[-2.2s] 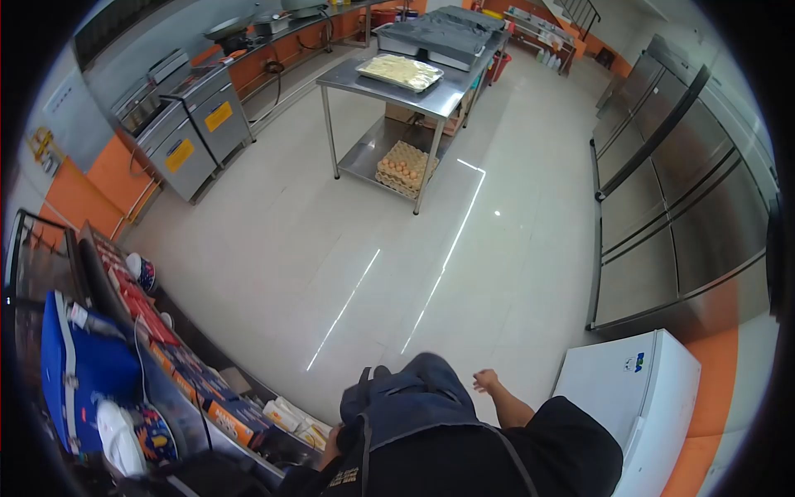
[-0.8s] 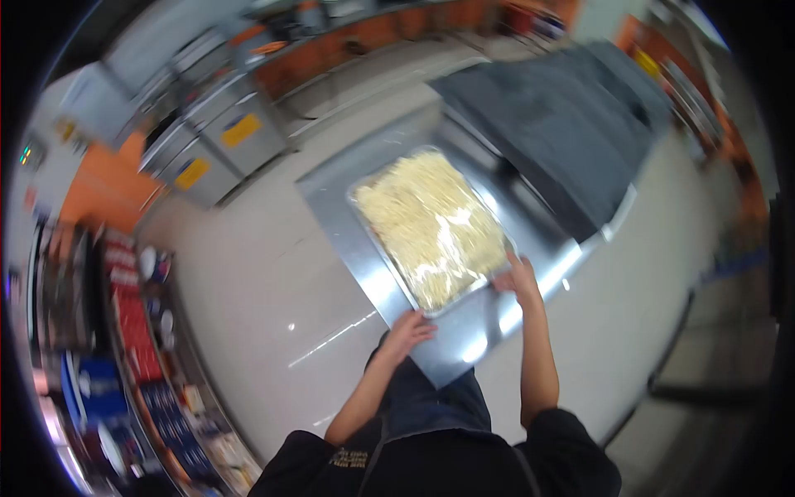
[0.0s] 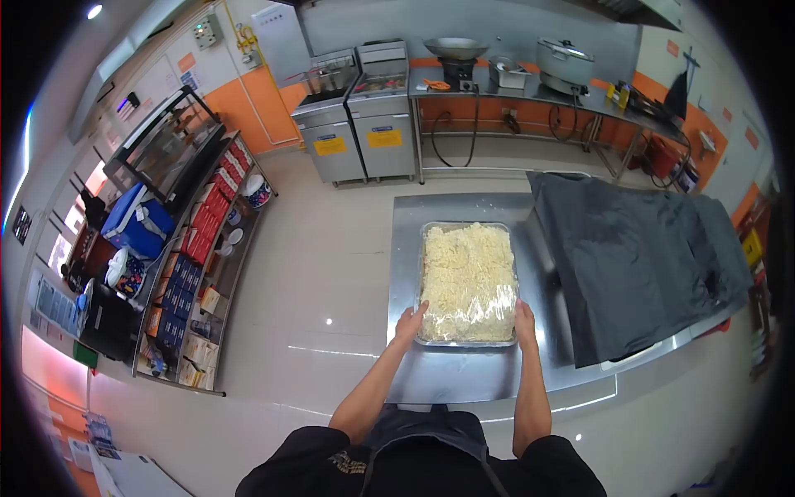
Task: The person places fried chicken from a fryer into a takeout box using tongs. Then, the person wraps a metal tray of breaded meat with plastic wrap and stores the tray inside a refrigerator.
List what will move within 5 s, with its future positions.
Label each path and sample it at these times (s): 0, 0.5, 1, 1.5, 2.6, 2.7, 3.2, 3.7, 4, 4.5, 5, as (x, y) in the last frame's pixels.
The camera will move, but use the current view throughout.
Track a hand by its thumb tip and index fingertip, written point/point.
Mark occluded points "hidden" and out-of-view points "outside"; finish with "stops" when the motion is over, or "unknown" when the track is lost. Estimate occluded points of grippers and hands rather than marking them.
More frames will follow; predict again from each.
plastic-wrapped metal tray of breaded meat: (468, 283) (468, 284) (468, 280) (461, 277) (354, 446) (366, 463) (402, 486) hidden hidden hidden hidden
stainless steel refrigerator door: hidden hidden hidden hidden hidden hidden hidden hidden hidden outside (212, 251)
left hand: (427, 304)/(414, 310) (420, 307)/(420, 316) (406, 279)/(427, 290) (408, 272)/(430, 278) (419, 462)/(416, 437) (432, 465)/(425, 443) (443, 461)/(434, 452) outside outside outside (392, 487)/(388, 456)
right hand: (519, 301)/(516, 301) (517, 302)/(513, 310) (520, 280)/(506, 286) (516, 284)/(502, 292) unknown

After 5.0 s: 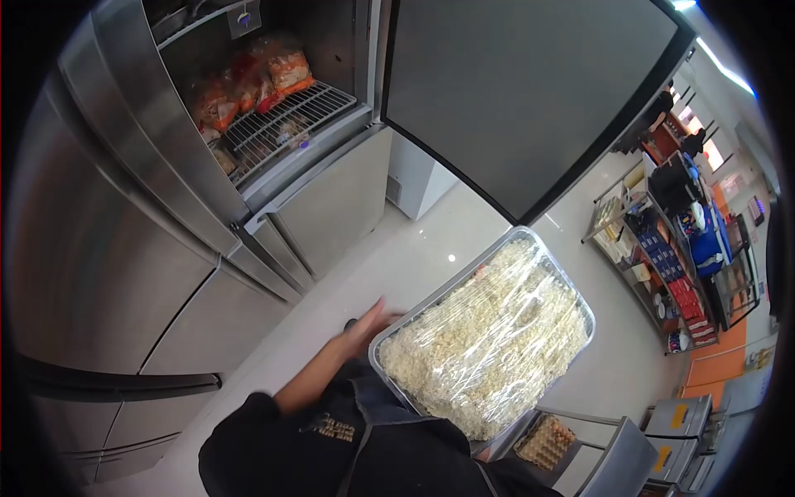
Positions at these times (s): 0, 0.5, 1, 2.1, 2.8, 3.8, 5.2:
plastic-wrapped metal tray of breaded meat: hidden (486, 329) (493, 324) (438, 264) (442, 275) hidden hidden
stainless steel refrigerator door: (522, 99) (522, 99) (522, 99) (522, 99) (522, 99) (510, 326) (586, 323)
left hand: (388, 298)/(413, 316) (396, 390)/(397, 364) (368, 383)/(375, 335) (413, 368)/(408, 359) (448, 388)/(447, 384) (490, 487)/(467, 480) (507, 425)/(498, 424)

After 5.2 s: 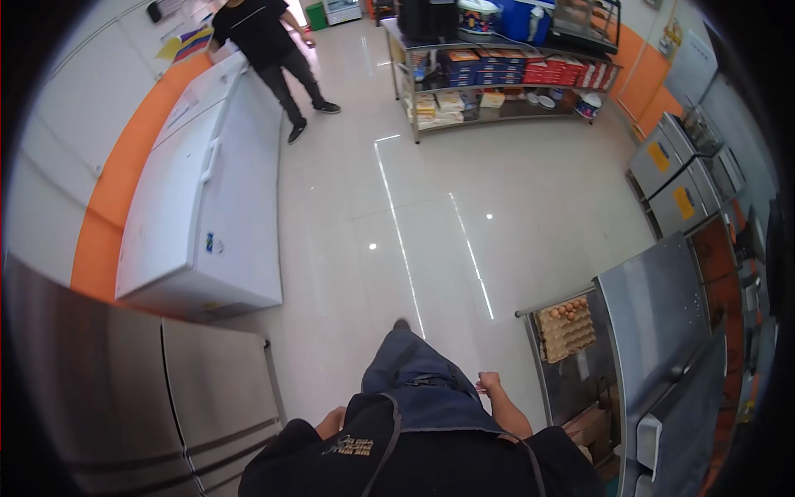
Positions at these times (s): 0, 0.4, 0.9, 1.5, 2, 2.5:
left hand: (352, 405)/(352, 407) (389, 277)/(388, 281) (515, 158)/(511, 163) (560, 172)/(555, 176) (646, 141)/(644, 143) (632, 165)/(629, 169)
right hand: (478, 374)/(478, 376) (508, 283)/(506, 288) (552, 265)/(548, 275) (627, 205)/(623, 209) (674, 208)/(672, 209) (713, 137)/(712, 137)

